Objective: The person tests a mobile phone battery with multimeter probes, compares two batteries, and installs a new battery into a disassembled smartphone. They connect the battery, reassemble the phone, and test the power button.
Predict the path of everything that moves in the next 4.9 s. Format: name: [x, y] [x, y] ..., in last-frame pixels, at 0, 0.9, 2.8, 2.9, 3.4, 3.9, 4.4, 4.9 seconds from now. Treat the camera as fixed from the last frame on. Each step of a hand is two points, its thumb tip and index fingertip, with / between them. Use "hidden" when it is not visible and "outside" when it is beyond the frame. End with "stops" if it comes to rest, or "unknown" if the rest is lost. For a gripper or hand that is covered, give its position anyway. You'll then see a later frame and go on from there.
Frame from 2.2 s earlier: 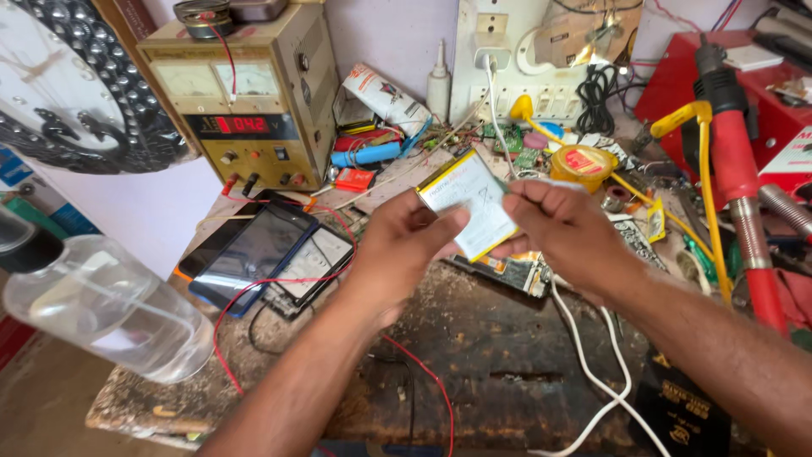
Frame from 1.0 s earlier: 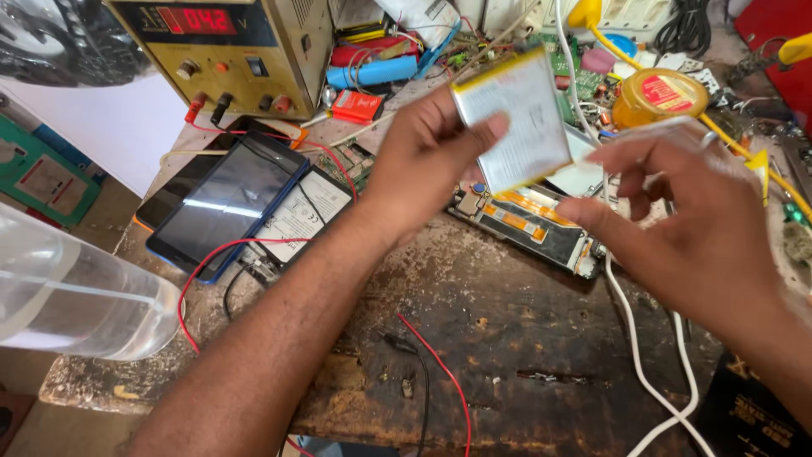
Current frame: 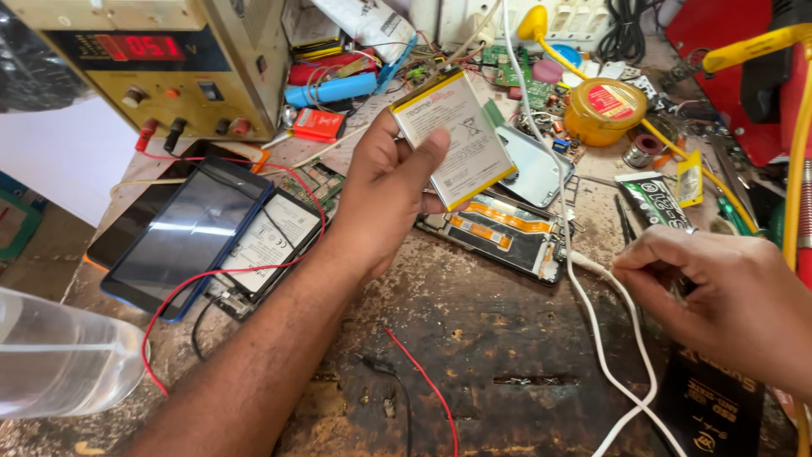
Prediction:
yellow-edged phone battery with red marking: [453, 140] [497, 189] [463, 178] [451, 169] [426, 129] [431, 146] [400, 128] [407, 135]
yellow-edged phone battery with green pull tab: hidden hidden hidden [701, 156] [482, 151] [513, 132] stops
left hand: [442, 138]/[444, 120] [483, 201]/[497, 174] [443, 171]/[413, 91] [433, 163]/[418, 87] [450, 148]/[457, 142] [427, 154]/[442, 108] [388, 135]/[389, 87] [395, 143]/[397, 96]
right hand: [618, 286]/[618, 271] [593, 269]/[590, 233] unknown

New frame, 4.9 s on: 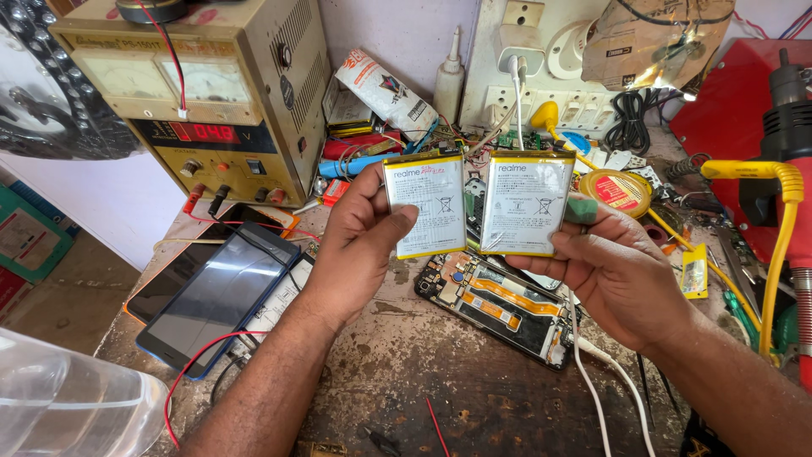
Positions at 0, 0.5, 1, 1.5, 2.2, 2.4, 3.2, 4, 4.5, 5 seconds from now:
yellow-edged phone battery with red marking: [425, 206] [426, 208] [429, 210] [431, 213] [432, 212] [432, 212] [433, 212] [394, 233] [388, 241] [388, 241]
yellow-edged phone battery with green pull tab: [525, 204] [523, 207] [524, 203] [525, 204] [527, 204] [528, 204] [526, 204] [516, 210] [507, 227] [498, 274]
left hand: [414, 213]/[418, 171] [411, 214]/[417, 174] [416, 217]/[423, 177] [418, 220]/[426, 182] [418, 221]/[426, 176] [418, 220]/[427, 176] [420, 220]/[426, 172] [385, 228]/[368, 187] [428, 245]/[416, 184] [486, 262]/[484, 250]
right hand: [561, 229]/[533, 202] [558, 232]/[535, 202] [559, 230]/[534, 202] [560, 229]/[535, 202] [562, 230]/[537, 203] [562, 230]/[537, 203] [561, 230]/[536, 203] [557, 234]/[536, 212] [561, 235]/[525, 190] [529, 285]/[515, 239]

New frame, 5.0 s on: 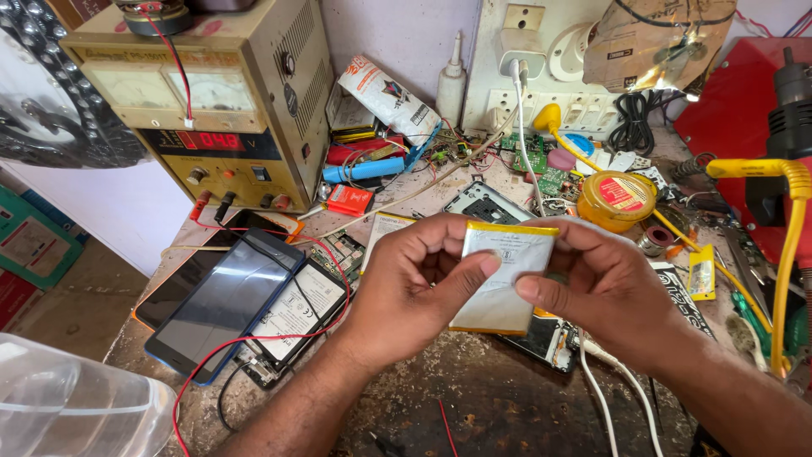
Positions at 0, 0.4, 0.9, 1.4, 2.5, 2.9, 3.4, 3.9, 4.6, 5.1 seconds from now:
yellow-edged phone battery with green pull tab: [501, 277] [504, 277] [507, 262] [513, 274] [493, 232] [488, 236] [487, 230] [480, 228] [479, 218] [517, 251]
left hand: [489, 265]/[487, 253] [491, 281]/[493, 250] [500, 289]/[509, 259] [495, 289]/[501, 270] [484, 274]/[491, 206] [480, 272]/[483, 206] [479, 273]/[483, 203] [463, 267]/[469, 201] [480, 277]/[471, 184] [484, 292]/[446, 175]
right hand: [533, 287]/[518, 242] [533, 262]/[517, 250] [530, 260]/[522, 243] [526, 266]/[522, 240] [518, 266]/[519, 244] [504, 289]/[498, 268] [500, 284]/[499, 266] [497, 304]/[495, 273] [530, 260]/[511, 239] [507, 296]/[511, 216]

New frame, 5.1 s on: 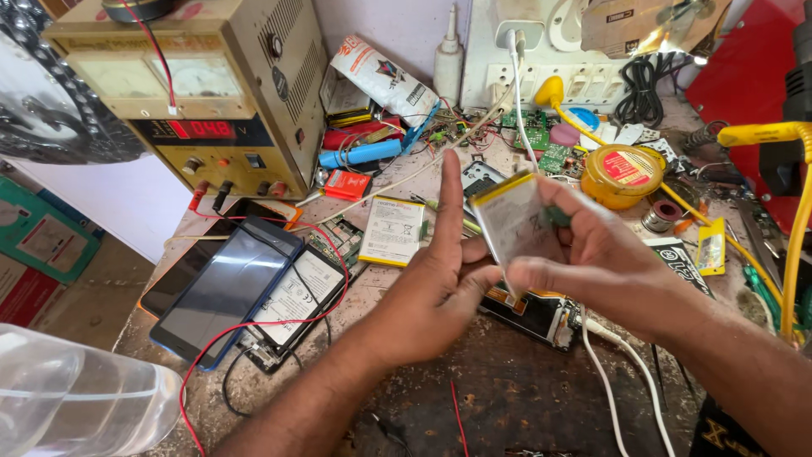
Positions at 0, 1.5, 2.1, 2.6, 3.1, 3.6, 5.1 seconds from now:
yellow-edged phone battery with green pull tab: [520, 231] [507, 289] [504, 288] [516, 293] [528, 289] stops
black smartphone with back cover removed: [511, 302] [494, 284] [493, 283] [496, 293] stops
left hand: [486, 274]/[444, 156] [446, 303]/[454, 231] [444, 303]/[453, 228] [456, 302]/[460, 245] [462, 297]/[464, 247] stops
right hand: [510, 276]/[514, 196] [528, 320]/[522, 307] [507, 310]/[502, 286] [494, 273]/[478, 248] [507, 265]/[479, 248] [521, 254]/[490, 245] [527, 270]/[482, 253]

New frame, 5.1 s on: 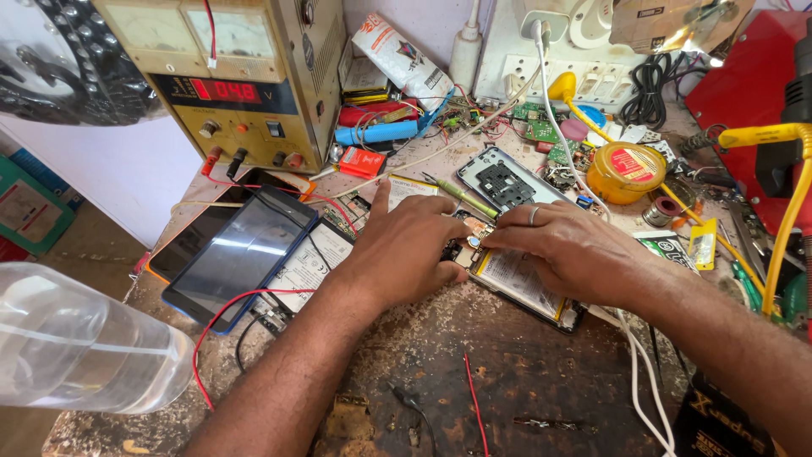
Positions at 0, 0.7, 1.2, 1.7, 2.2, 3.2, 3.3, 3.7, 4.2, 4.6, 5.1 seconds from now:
black smartphone with back cover removed: [507, 273] [505, 273] [502, 273] [503, 273] [502, 274] [503, 269] [503, 269] [499, 271] [503, 263] [499, 252] [499, 254]
left hand: [463, 280]/[471, 231] [467, 283]/[467, 263] [464, 285]/[469, 262] [457, 286]/[468, 262] [460, 287]/[469, 261] [456, 289]/[463, 214] [458, 290]/[462, 200] [453, 290]/[461, 195] [462, 285]/[467, 222] [462, 260]/[468, 232] [472, 241]/[478, 213]
right hand: [527, 259]/[484, 240] [526, 249]/[490, 236] [509, 259]/[481, 239] [519, 263]/[479, 249] [520, 258]/[484, 238] [571, 264]/[560, 249] [567, 265]/[561, 249] [540, 278]/[537, 245] [524, 321]/[510, 255] [529, 275]/[516, 239] [529, 287]/[509, 251]

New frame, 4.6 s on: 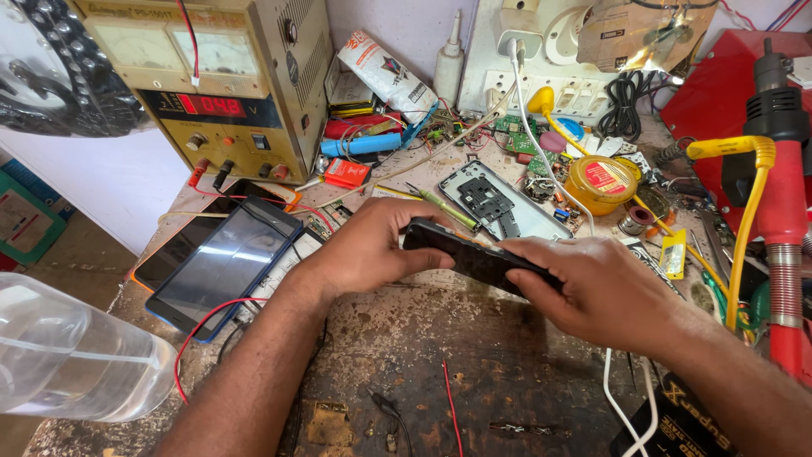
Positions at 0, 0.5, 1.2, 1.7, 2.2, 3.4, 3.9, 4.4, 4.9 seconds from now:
yellow-edged phone battery with green pull tab: hidden hidden hidden hidden hidden [510, 290] [524, 295] [520, 295] [522, 309]
black smartphone with back cover removed: [482, 260] [482, 262] [479, 239] [484, 236] [488, 233] [496, 264] [520, 265] [517, 265] [519, 279]
left hand: [446, 268]/[452, 240] [455, 249]/[460, 222] [487, 180]/[462, 184] [481, 185]/[461, 179] [506, 220]/[487, 205] [482, 228]/[503, 200] [489, 239]/[502, 210] [492, 238]/[504, 221] [504, 255]/[514, 225]
right hand: [511, 283]/[499, 248] [511, 294]/[493, 259] [488, 279]/[500, 251] [504, 267]/[509, 256] [502, 278]/[509, 252] [523, 234]/[525, 197] [543, 232]/[538, 210] [540, 234]/[532, 213] [529, 252]/[523, 223]

